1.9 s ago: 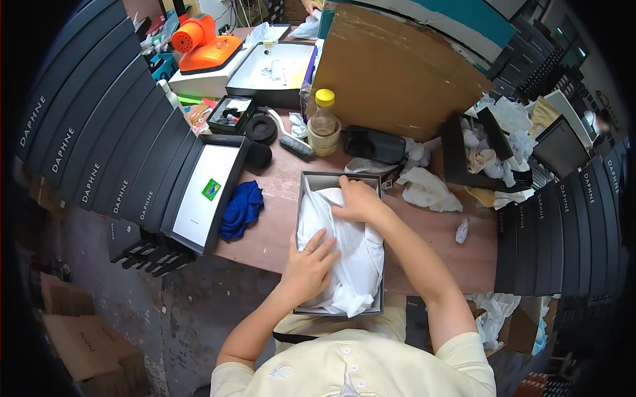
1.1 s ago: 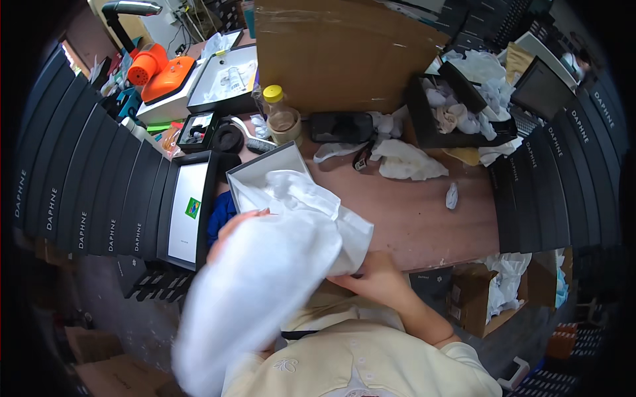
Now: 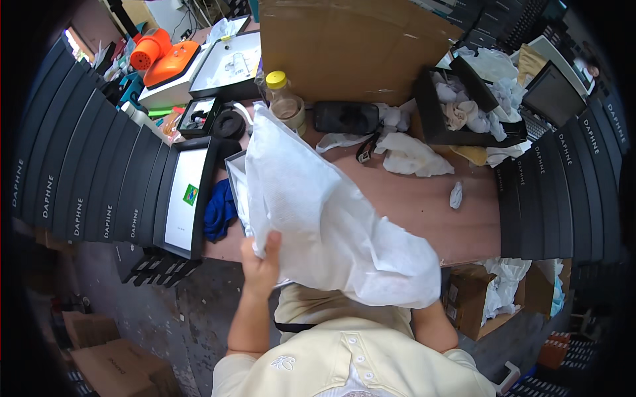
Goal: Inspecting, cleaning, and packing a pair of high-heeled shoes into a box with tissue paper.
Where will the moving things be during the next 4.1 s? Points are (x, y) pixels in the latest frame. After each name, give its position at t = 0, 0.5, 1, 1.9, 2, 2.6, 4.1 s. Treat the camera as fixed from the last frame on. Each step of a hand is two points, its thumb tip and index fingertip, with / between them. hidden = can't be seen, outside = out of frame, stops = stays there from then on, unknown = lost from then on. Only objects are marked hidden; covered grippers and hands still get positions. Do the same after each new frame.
white fabric dust bag: (323, 226) (135, 218) (144, 256) (274, 195) (266, 194) (292, 258) (238, 181)
white tissue paper: (242, 197) (242, 197) (276, 220) (257, 254) stops
beige high-heeled shoe: hidden hidden hidden (387, 229) (381, 229) (348, 243) (360, 230)
left hand: (269, 231)/(261, 215) (130, 257)/(124, 245) (121, 298)/(109, 291) (255, 224)/(253, 189) (248, 219)/(247, 190) (215, 238)/(242, 202) (261, 225)/(251, 205)
right hand: (382, 263)/(385, 236) (418, 240)/(439, 210) (288, 241)/(288, 236) (333, 259)/(331, 238) (328, 264)/(325, 241) (349, 321)/(345, 315) (370, 283)/(398, 244)

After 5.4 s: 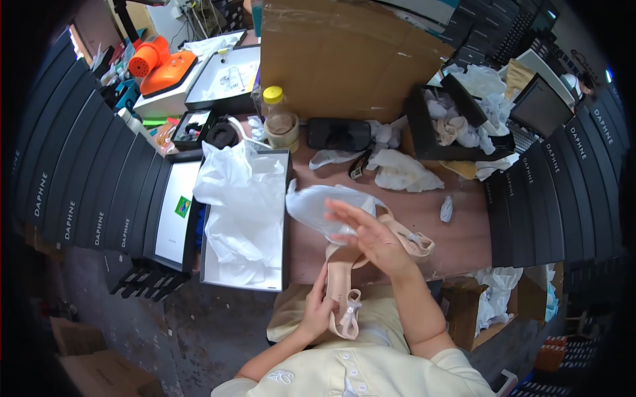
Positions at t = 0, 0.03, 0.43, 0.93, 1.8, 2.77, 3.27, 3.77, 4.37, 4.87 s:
beige high-heeled shoe: (402, 233) (402, 233) (402, 233) (402, 233) (402, 233) (402, 233) (402, 233) (377, 234) (377, 232) (372, 243)
beige high-heeled shoe: (340, 270) (338, 269) (328, 272) (323, 277) (331, 229) (325, 235) stops
translucent plastic shoe wrap: (323, 208) (320, 211) (311, 217) (312, 218) (351, 144) stops
translucent plastic shoe wrap: (366, 200) (366, 200) (366, 200) (366, 200) (366, 200) (366, 200) (366, 200) (366, 200) (367, 198) (364, 213)
left hand: (330, 299)/(323, 264) (329, 300)/(324, 265) (314, 303)/(324, 272) (310, 302)/(308, 270) (326, 264)/(325, 243) (318, 263)/(320, 242) (363, 321)/(351, 283) (370, 264)/(372, 253) (374, 264)/(376, 254) (390, 275)/(382, 265)
right hand: (356, 230)/(344, 209) (343, 235)/(334, 204) (343, 247)/(330, 237) (336, 252)/(337, 243) (313, 250)/(320, 224) (295, 232)/(316, 224) (418, 267)/(426, 234) (381, 228)/(377, 225) (370, 219)/(372, 215) (387, 230)/(387, 227)

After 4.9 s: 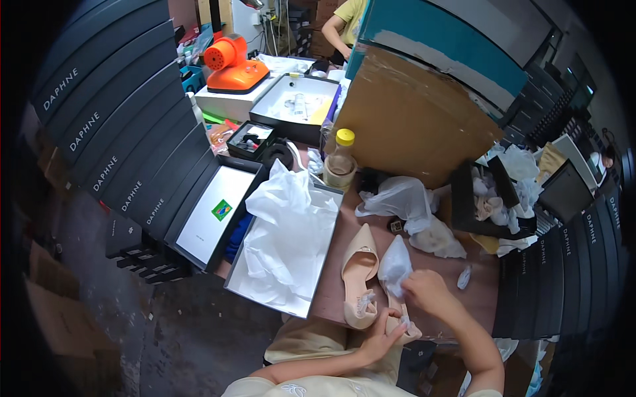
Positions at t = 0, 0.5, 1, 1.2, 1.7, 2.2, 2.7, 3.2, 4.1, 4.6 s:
beige high-heeled shoe: (397, 293) (398, 300) (403, 311) (410, 310) (402, 311) (409, 314) (407, 312) (399, 278) stops
translucent plastic shoe wrap: (395, 265) (396, 262) (406, 264) (405, 256) (390, 265) (400, 269) (438, 207) (430, 176) stops
left hand: (403, 325)/(398, 315) (394, 341)/(397, 321) (386, 339)/(393, 332) (389, 339)/(398, 333) (395, 349)/(391, 338) (393, 346)/(394, 337) (381, 354)/(387, 342) (406, 317)/(401, 302) (397, 333)/(397, 319) (407, 311)/(401, 298)
right hand: (410, 285)/(411, 282) (413, 284)/(415, 268) (422, 285)/(428, 283) (431, 288)/(436, 286) (416, 295)/(421, 287) (424, 300)/(433, 293) (459, 224)/(459, 217) (394, 290)/(395, 277) (362, 284)/(378, 275) (407, 284)/(400, 277)

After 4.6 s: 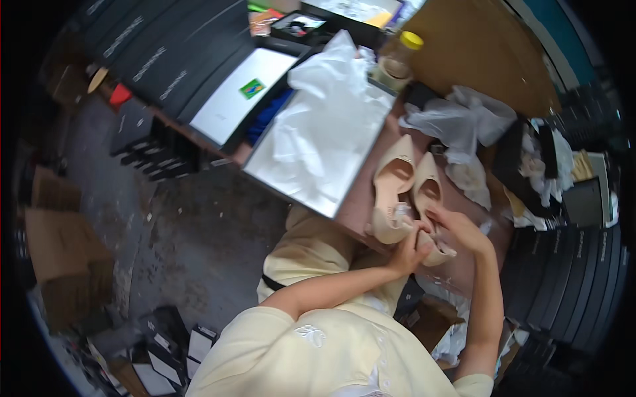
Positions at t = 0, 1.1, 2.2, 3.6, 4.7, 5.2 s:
beige high-heeled shoe: (429, 206) (451, 284) (450, 281) (450, 230) (482, 223) (454, 219)
beige high-heeled shoe: (395, 189) (396, 181) (381, 193) (393, 189) (434, 181) (394, 189)
left hand: (432, 244)/(427, 228) (369, 194)/(380, 192) (341, 216)/(354, 214) (352, 211)/(371, 205) (444, 259)/(478, 224) (390, 226)/(387, 203)
right hand: (439, 214)/(430, 206) (516, 314)/(487, 287) (508, 309)/(481, 280) (412, 304)/(463, 288) (431, 292)/(478, 291) (431, 267)/(466, 262)

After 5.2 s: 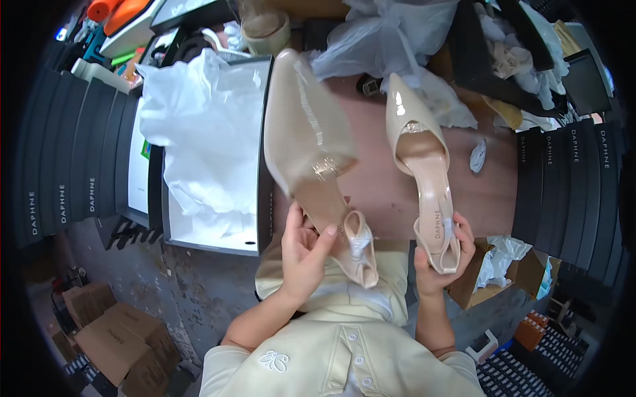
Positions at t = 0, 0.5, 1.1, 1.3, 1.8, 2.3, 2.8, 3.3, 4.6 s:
beige high-heeled shoe: (425, 174) (426, 178) (431, 192) (434, 194) (401, 203) (381, 219) (393, 213) (407, 216) (422, 181)
beige high-heeled shoe: (318, 179) (297, 188) (317, 204) (321, 210) (322, 225) (314, 240) (308, 243) (306, 259) (315, 245)
left hand: (334, 224)/(322, 194) (344, 232)/(329, 194) (345, 245)/(342, 208) (345, 251)/(346, 212) (322, 213)/(349, 248) (329, 244)/(334, 286) (334, 254)/(347, 298) (336, 275)/(349, 312) (313, 299)/(341, 250)
right hand: (413, 247)/(458, 227) (432, 243)/(468, 217) (472, 249)/(474, 224) (481, 251)/(470, 229) (455, 245)/(424, 237) (419, 258)/(393, 259) (416, 260)/(396, 259) (470, 267)/(440, 251) (457, 113)/(457, 117)

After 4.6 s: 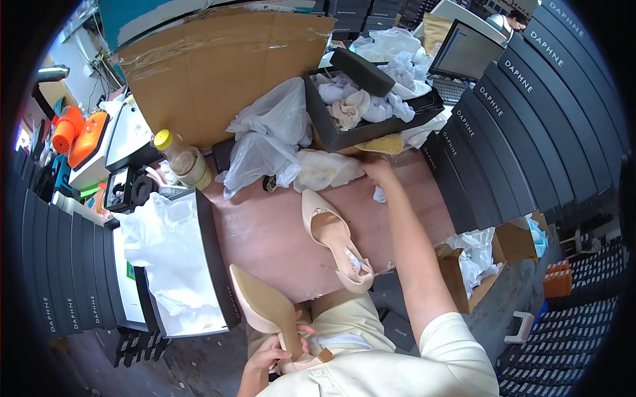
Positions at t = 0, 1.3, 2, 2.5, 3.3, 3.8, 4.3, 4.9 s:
beige high-heeled shoe: (273, 316) (282, 312) (281, 299) (276, 301) (260, 317) stops
stained white cleaning cloth: (327, 170) (409, 184) (216, 195) (195, 181) (191, 188) (260, 322) (267, 314) (257, 297)
left hand: (289, 356)/(300, 314) (303, 354)/(311, 316) (304, 335)/(311, 305) (288, 321)/(306, 301) (261, 330)/(287, 335) (266, 341)/(287, 345) (272, 340)/(291, 342) (266, 338)/(286, 342)
right hand: (360, 164)/(363, 166) (450, 153)/(448, 144) (195, 115)/(199, 111) (168, 147)/(172, 126) (170, 144)/(171, 130) (299, 326)/(277, 314) (295, 329)/(271, 318) (291, 318)/(268, 309)

